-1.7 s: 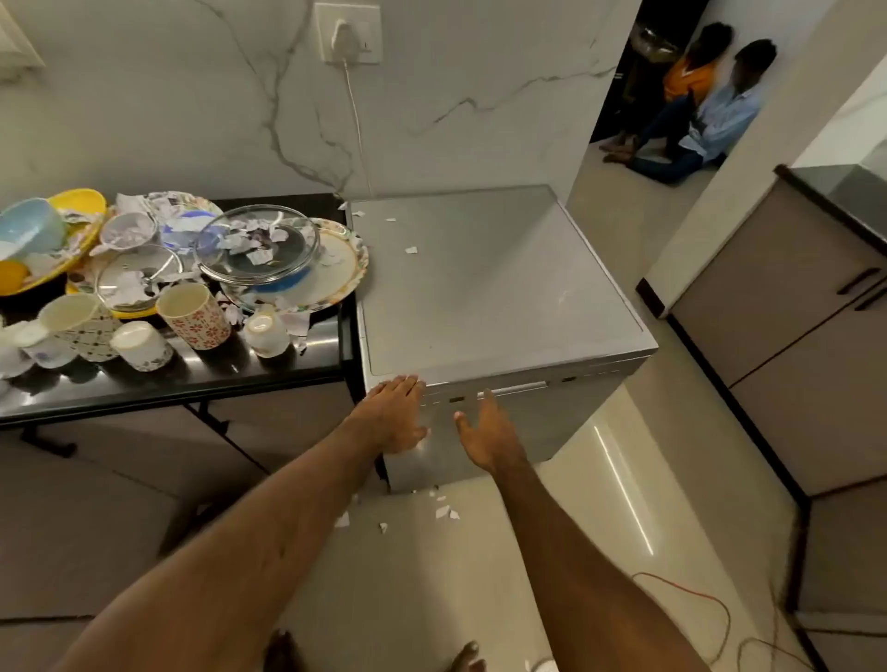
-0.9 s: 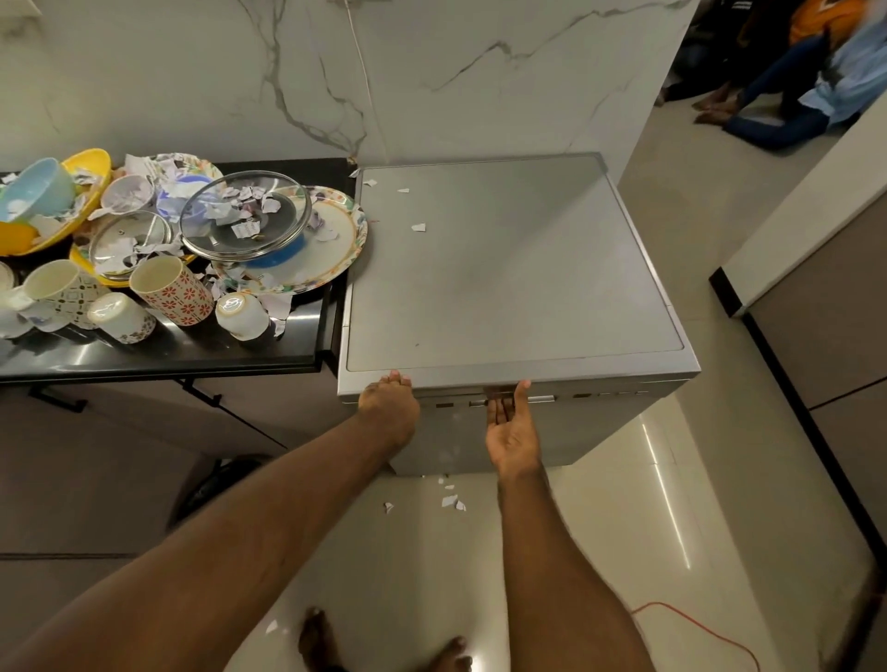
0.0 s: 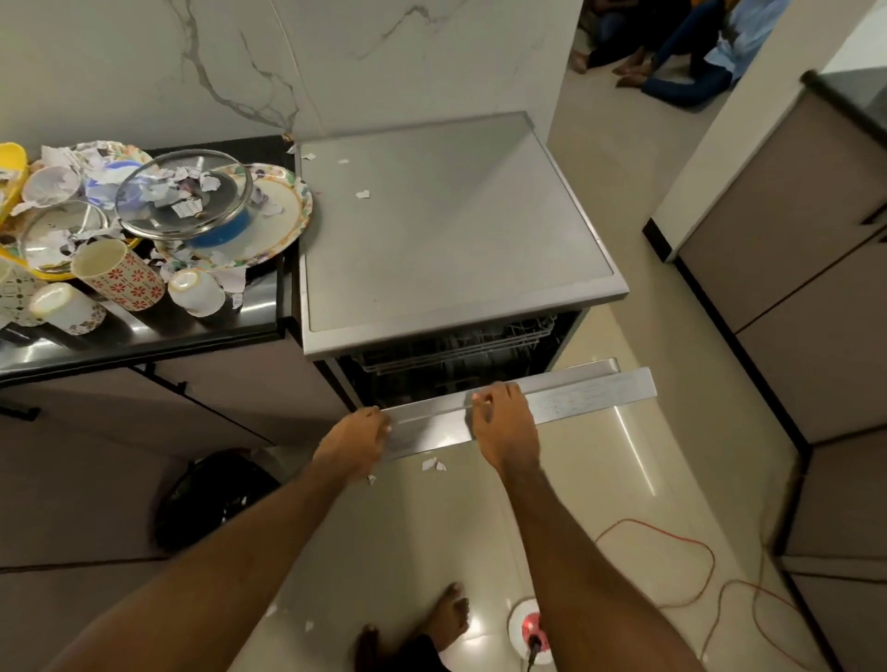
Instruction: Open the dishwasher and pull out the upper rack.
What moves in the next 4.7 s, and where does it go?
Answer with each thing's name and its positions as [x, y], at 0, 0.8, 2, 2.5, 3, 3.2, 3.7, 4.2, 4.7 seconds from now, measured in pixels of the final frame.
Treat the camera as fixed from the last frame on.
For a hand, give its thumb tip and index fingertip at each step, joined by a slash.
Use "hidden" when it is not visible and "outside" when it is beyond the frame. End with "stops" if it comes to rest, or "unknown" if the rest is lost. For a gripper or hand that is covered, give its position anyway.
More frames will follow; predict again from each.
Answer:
steel dishwasher door: [499, 409] [500, 483] [494, 503] [492, 494] [477, 519] stops
upper wire dishwasher rack: [455, 346] [455, 346] [455, 346] [455, 346] [455, 346] [455, 346] [455, 332] [457, 363] [474, 409]
left hand: [387, 428]/[388, 424] [409, 532]/[414, 516] [449, 649]/[452, 565] [452, 647]/[461, 580] [451, 522]/[448, 474] [441, 442]/[439, 396] [416, 398]/[411, 356] [429, 473]/[422, 422] [439, 560]/[440, 506]
right hand: [479, 399]/[481, 408] [498, 528]/[506, 503] [484, 634]/[496, 557] [478, 638]/[490, 570] [454, 526]/[476, 471] [441, 468]/[466, 411] [438, 412]/[448, 350] [454, 485]/[463, 418] [478, 576]/[483, 496]

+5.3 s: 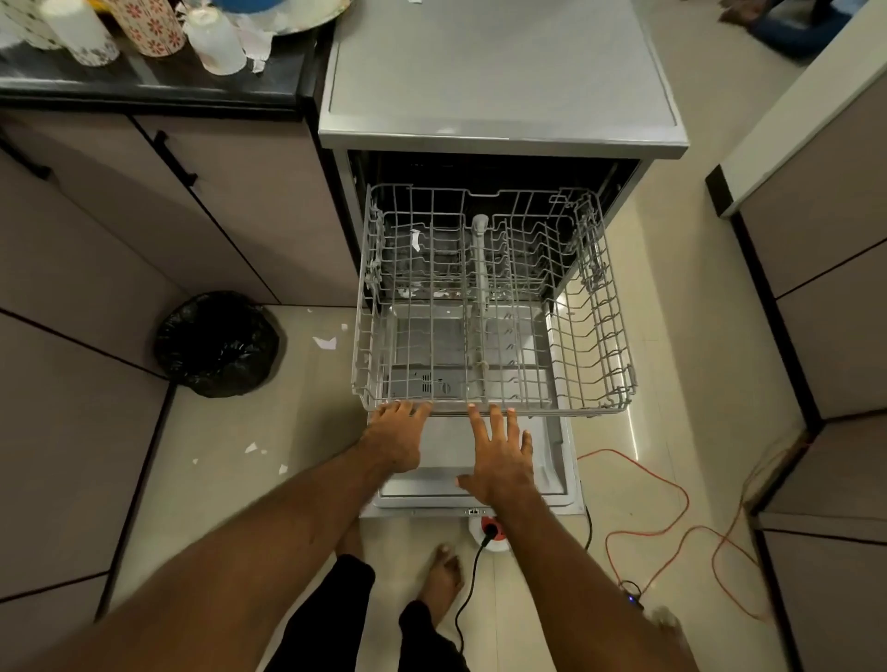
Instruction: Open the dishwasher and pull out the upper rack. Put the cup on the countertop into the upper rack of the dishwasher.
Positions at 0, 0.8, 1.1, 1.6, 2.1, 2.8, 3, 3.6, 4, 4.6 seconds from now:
small white cup: [215, 40] [215, 40] [215, 40] [215, 40] [215, 40] [215, 40] [215, 40] [231, 19] [311, 54] [413, 102]
left hand: [414, 452]/[428, 398] [324, 361]/[289, 276] [177, 302]/[121, 217] [46, 232]/outside [93, 163]/[66, 83] [201, 61]/outside [207, 46]/outside [209, 26]/outside [280, 55]/[315, 23] [389, 108]/[429, 81]
right hand: [454, 474]/[477, 400] [339, 337]/[379, 270] [232, 282]/[273, 222] [107, 205]/[161, 150] [147, 130]/[192, 81] [220, 32]/outside [214, 25]/outside [196, 4]/outside [269, 33]/[322, 29] [377, 84]/[436, 80]

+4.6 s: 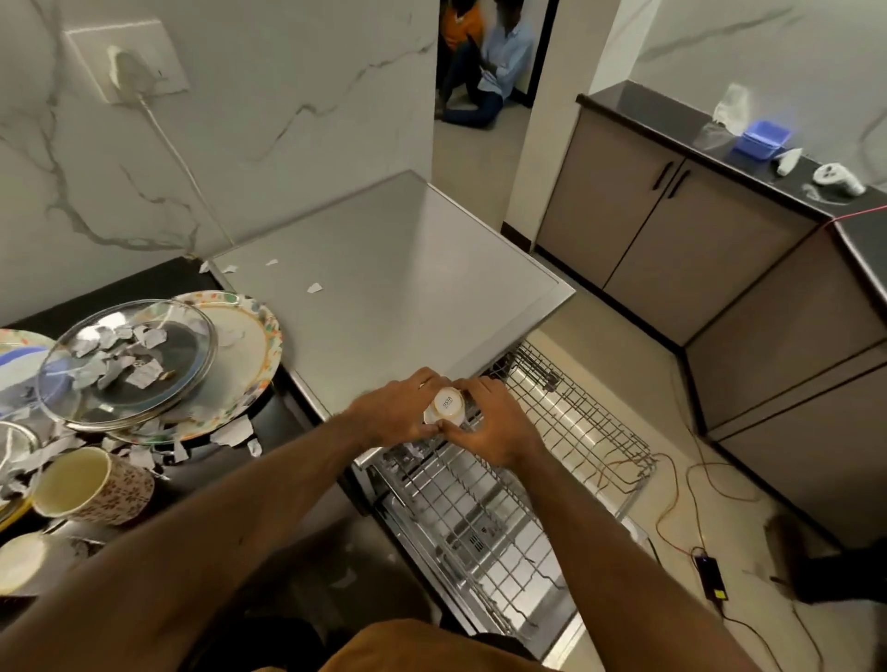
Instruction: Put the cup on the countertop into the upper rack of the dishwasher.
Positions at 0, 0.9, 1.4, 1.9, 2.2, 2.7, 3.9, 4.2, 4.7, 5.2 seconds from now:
small white cup: [448, 406] [470, 437] [461, 441] [457, 448] stops
small white patterned cup: [35, 564] [35, 564] [35, 564] [35, 564] [35, 564] [35, 564] [35, 564] [48, 555] [58, 562] [198, 513]
left hand: [450, 431]/[447, 384] [423, 414]/[447, 364] [427, 413]/[447, 361] [425, 413]/[446, 361] [425, 413]/[446, 360] [424, 414]/[441, 361] [173, 503]/[166, 447] [64, 581]/[29, 529] [74, 577]/[7, 547] [209, 536]/[175, 485]
right hand: [436, 424]/[455, 382] [461, 453]/[475, 429] [455, 454]/[462, 432] [454, 461]/[460, 440] [462, 464]/[464, 442] [467, 454]/[472, 425] [209, 485]/[197, 457] [219, 493]/[196, 447] [218, 493]/[198, 449] [205, 535]/[181, 475]

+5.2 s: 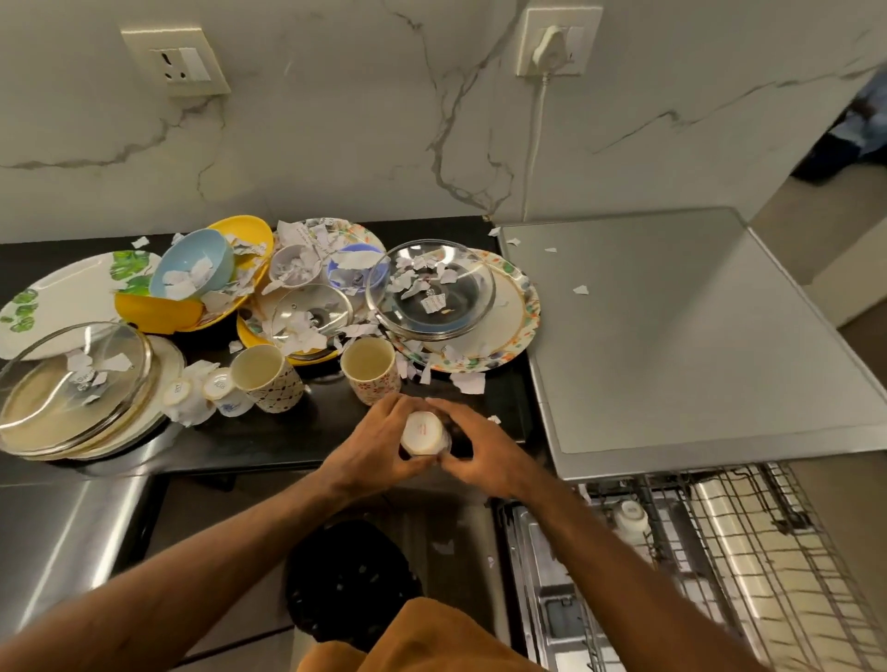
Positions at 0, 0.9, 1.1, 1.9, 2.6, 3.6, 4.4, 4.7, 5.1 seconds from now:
small white patterned cup: [424, 434] [721, 536] [712, 550] [639, 551] [643, 554] hidden hidden hidden hidden
left hand: [438, 462]/[429, 405] [662, 480]/[699, 470] [673, 477]/[725, 466] [711, 497]/[732, 454] [710, 495]/[730, 455] [629, 484]/[629, 460] [436, 397]/[428, 381] [350, 401]/[346, 372] [357, 406]/[356, 367]
right hand: [433, 458]/[434, 398] [710, 555]/[752, 522] [705, 566]/[743, 535] [644, 567]/[659, 531] [655, 566]/[669, 528] [636, 470]/[644, 438] [437, 400]/[441, 404] [426, 426]/[420, 414] [425, 423]/[416, 408]

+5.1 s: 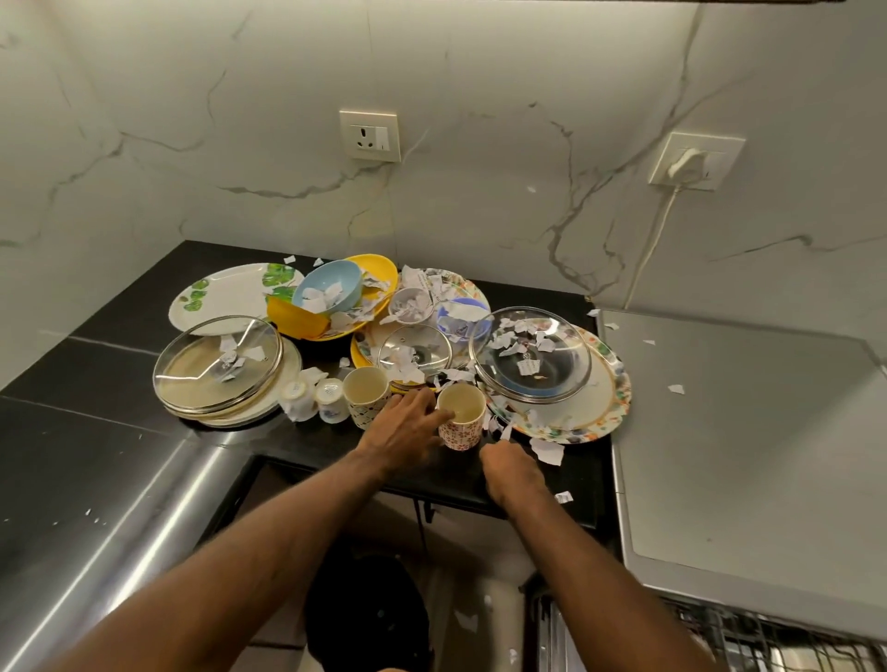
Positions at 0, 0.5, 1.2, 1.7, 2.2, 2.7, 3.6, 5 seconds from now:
red floral mug: [462, 414] [505, 438] [663, 509] outside outside [650, 644] [634, 632] hidden
left hand: [442, 443]/[449, 408] [494, 451]/[500, 441] [686, 564]/[700, 478] outside/[831, 636] [659, 549]/[733, 549] [659, 545]/[728, 545] [652, 542]/[729, 545] [516, 466]/[525, 443]
right hand: [499, 478]/[491, 462] [479, 472]/[514, 422] [644, 533]/[708, 502] outside outside [658, 659]/[676, 618] [639, 646]/[657, 597] [515, 454]/[524, 471]

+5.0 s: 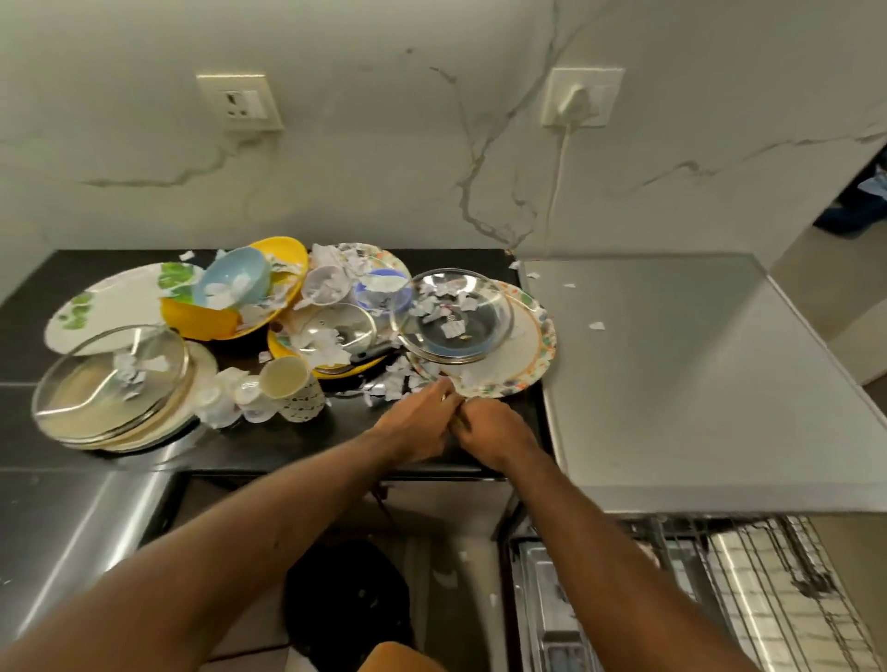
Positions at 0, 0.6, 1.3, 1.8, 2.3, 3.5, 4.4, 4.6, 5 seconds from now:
white mug with dark dotted lattice: [292, 388] [294, 379] [378, 413] [578, 468] [698, 598] [601, 601] [631, 611] [631, 611] hidden
left hand: [448, 427]/[454, 404] [317, 400]/[282, 347] [388, 436]/[376, 375] [593, 461]/[581, 433] [611, 513]/[656, 496] [602, 505]/[668, 479] [604, 511]/[637, 454] [605, 505]/[622, 458] [498, 450]/[510, 422]
right hand: [445, 416]/[457, 431] [384, 419]/[396, 406] [363, 457]/[387, 390] [566, 499]/[594, 468] [683, 631]/[715, 605] [592, 612]/[618, 585] [626, 564]/[634, 557] [617, 521]/[623, 526] [499, 438]/[503, 432]

